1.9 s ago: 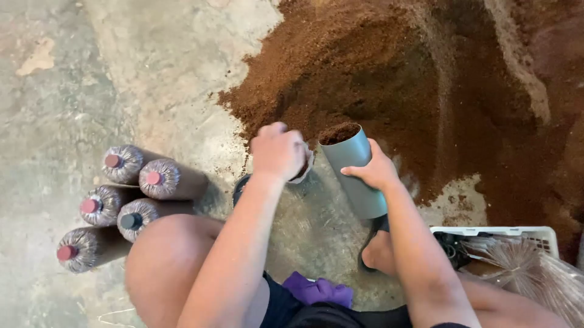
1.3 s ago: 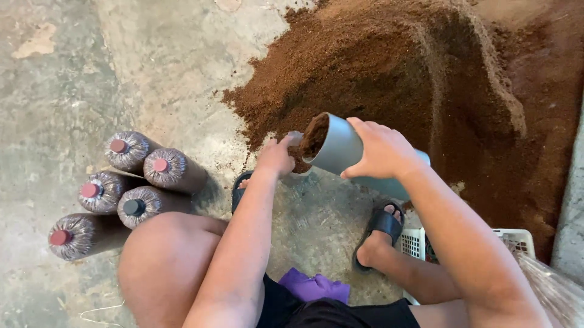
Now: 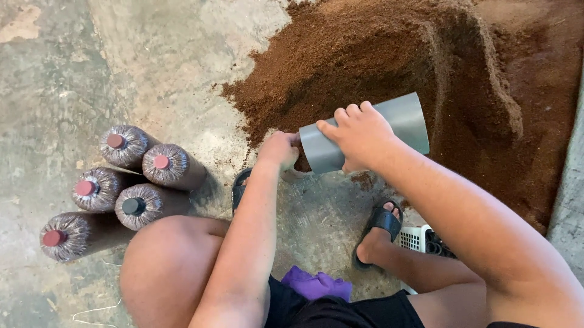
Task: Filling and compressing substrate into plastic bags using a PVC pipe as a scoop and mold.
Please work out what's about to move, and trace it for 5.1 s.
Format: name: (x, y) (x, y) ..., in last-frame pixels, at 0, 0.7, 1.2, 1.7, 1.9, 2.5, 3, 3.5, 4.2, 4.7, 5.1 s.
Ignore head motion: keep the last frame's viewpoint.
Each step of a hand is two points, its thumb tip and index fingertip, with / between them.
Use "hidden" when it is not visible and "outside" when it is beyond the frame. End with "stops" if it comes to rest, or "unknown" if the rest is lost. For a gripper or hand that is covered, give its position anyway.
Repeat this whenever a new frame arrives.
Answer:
gray PVC pipe: (365, 133) (382, 134) (337, 189) (325, 172) (322, 162) (330, 160) (343, 161) (362, 157) (369, 151) (365, 141) (367, 142)
left hand: (295, 148)/(301, 139) (317, 134)/(316, 118) (342, 172)/(324, 173) (331, 174)/(316, 170) (335, 183)/(317, 167) (344, 186)/(323, 166) (346, 156)/(344, 156) (292, 166)/(284, 143) (300, 164)/(295, 137) (295, 162)/(297, 142) (302, 156)/(303, 154)
right hand: (346, 169)/(323, 122) (354, 161)/(357, 104) (333, 177)/(344, 171) (315, 164)/(331, 157) (314, 153)/(329, 148) (321, 154)/(340, 143) (338, 157)/(349, 133) (347, 175)/(356, 121) (347, 180)/(333, 130) (347, 173)/(324, 129) (347, 173)/(328, 129)

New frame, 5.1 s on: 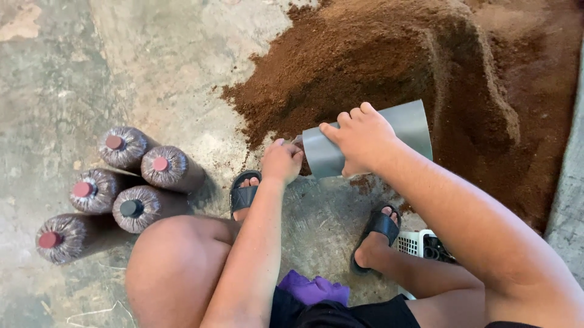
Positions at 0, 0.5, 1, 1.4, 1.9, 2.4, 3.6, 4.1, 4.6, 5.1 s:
gray PVC pipe: (367, 139) (366, 157) (326, 183) (316, 162) (324, 155) (343, 163) (374, 159) (370, 150) (369, 141) (369, 141)
left hand: (300, 154)/(301, 152) (362, 160)/(357, 150) (331, 177)/(316, 180) (325, 171)/(312, 169) (336, 170)/(320, 161) (353, 177)/(339, 164) (304, 171)/(293, 140) (302, 169)/(297, 139) (298, 166)/(299, 146) (298, 167)/(300, 148)
right hand: (347, 171)/(327, 126) (356, 152)/(374, 130) (326, 183)/(335, 170) (306, 156)/(320, 144) (314, 149)/(329, 139) (333, 154)/(350, 141) (348, 189)/(346, 133) (350, 179)/(330, 133) stops

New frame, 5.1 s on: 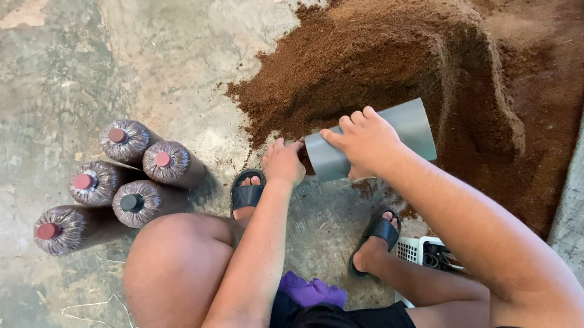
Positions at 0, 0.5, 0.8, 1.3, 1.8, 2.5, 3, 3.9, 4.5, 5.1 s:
gray PVC pipe: (370, 140) (375, 140) (388, 139) (330, 217) (330, 182) (334, 162) (344, 172) (365, 171) (379, 172) (367, 156)
open clear plastic bag of substrate: (304, 160) (307, 161) (323, 159) (305, 165) (305, 165) (305, 165) (305, 165) (297, 166) stops
left hand: (298, 165)/(300, 146) (300, 159)/(300, 146) (322, 139)/(321, 139) (330, 204)/(315, 200) (329, 179)/(318, 172) (339, 180)/(322, 164) (347, 191)/(332, 173) (292, 176)/(284, 151) (295, 176)/(290, 145) (295, 173)/(294, 146)
right hand: (352, 175)/(329, 133) (354, 174)/(334, 132) (363, 154)/(386, 100) (328, 205)/(338, 199) (321, 173)/(335, 169) (326, 154)/(338, 150) (334, 164)/(352, 151) (346, 184)/(364, 130) (349, 197)/(348, 140) (348, 188)/(327, 139)

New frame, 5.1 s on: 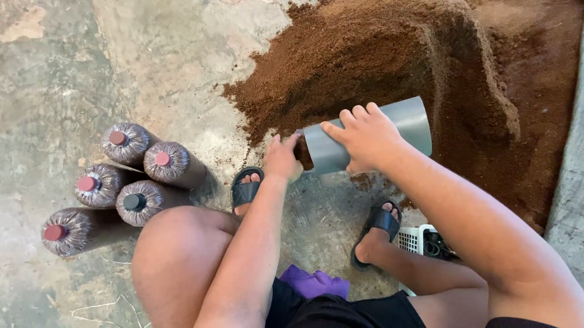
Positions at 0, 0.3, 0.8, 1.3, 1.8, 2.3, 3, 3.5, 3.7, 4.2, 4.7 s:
gray PVC pipe: (367, 136) (368, 135) (372, 136) (383, 137) (379, 141) (371, 176) (378, 183) stops
open clear plastic bag of substrate: (301, 155) (303, 155) (305, 154) (307, 153) (294, 153) (294, 153) (300, 158) (304, 161) (301, 158) (322, 172) (320, 178)
left hand: (298, 161)/(296, 136) (297, 160)/(296, 136) (297, 158)/(296, 142) (295, 145)/(299, 144) (345, 140)/(341, 144) (357, 179)/(344, 169) (328, 133)/(323, 112) (287, 162)/(283, 173) (286, 153)/(284, 167) (308, 171)/(302, 180) (318, 173)/(297, 172)
right hand: (350, 170)/(327, 123) (350, 170)/(327, 124) (355, 169)/(332, 125) (364, 171)/(340, 127) (371, 174)/(389, 110) (369, 173)/(377, 164) (344, 148)/(352, 141) (321, 167)/(322, 179) (319, 160)/(319, 169) (339, 181)/(340, 179) (336, 176)/(343, 197)

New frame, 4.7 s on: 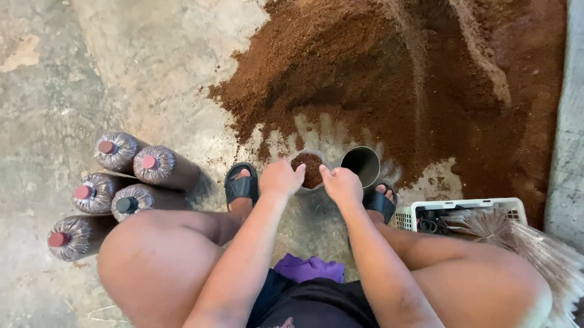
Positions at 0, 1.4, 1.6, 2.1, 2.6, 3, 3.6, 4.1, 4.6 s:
open clear plastic bag of substrate: (308, 172) (310, 183) (309, 186) (308, 185) (308, 187) (311, 172) (304, 190) (309, 169) (303, 185)
left hand: (302, 167)/(284, 169) (303, 195)/(310, 185) (304, 185)/(305, 183) (306, 184)/(304, 186) (306, 186)/(306, 168) (314, 163)/(317, 162) (301, 190)/(299, 185) (311, 161)/(310, 161) (300, 190)/(299, 185)
right hand: (324, 168)/(334, 189) (318, 174)/(318, 170) (313, 180)/(310, 181) (310, 188)/(315, 172) (313, 182)/(312, 181) (318, 162)/(315, 162) (311, 189)/(313, 193) (316, 158)/(311, 156) (310, 188)/(309, 188)

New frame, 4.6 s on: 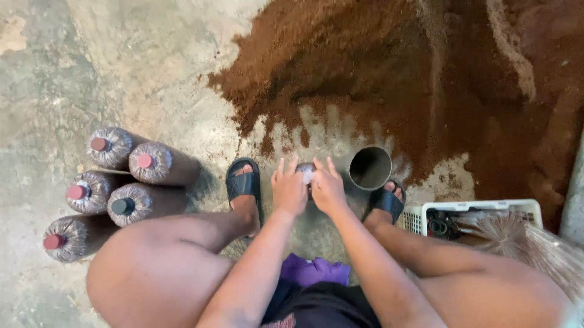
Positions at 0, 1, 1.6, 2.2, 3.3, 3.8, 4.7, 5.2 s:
open clear plastic bag of substrate: (307, 178) (310, 175) (308, 180) (305, 174) (305, 172) (303, 174) (304, 177) (328, 152)
left hand: (304, 184)/(302, 179) (310, 170)/(310, 171) (306, 165)/(290, 165) (297, 170)/(283, 161) (305, 193)/(306, 177) (301, 174)/(296, 178) (298, 181)/(300, 166) (320, 144)/(326, 141)
right hand: (315, 181)/(313, 181) (318, 171)/(311, 161) (313, 175)/(314, 174) (311, 173)/(318, 174) (309, 159)/(308, 156) (313, 171)/(306, 162) (310, 177)/(308, 175) (336, 143)/(330, 131)

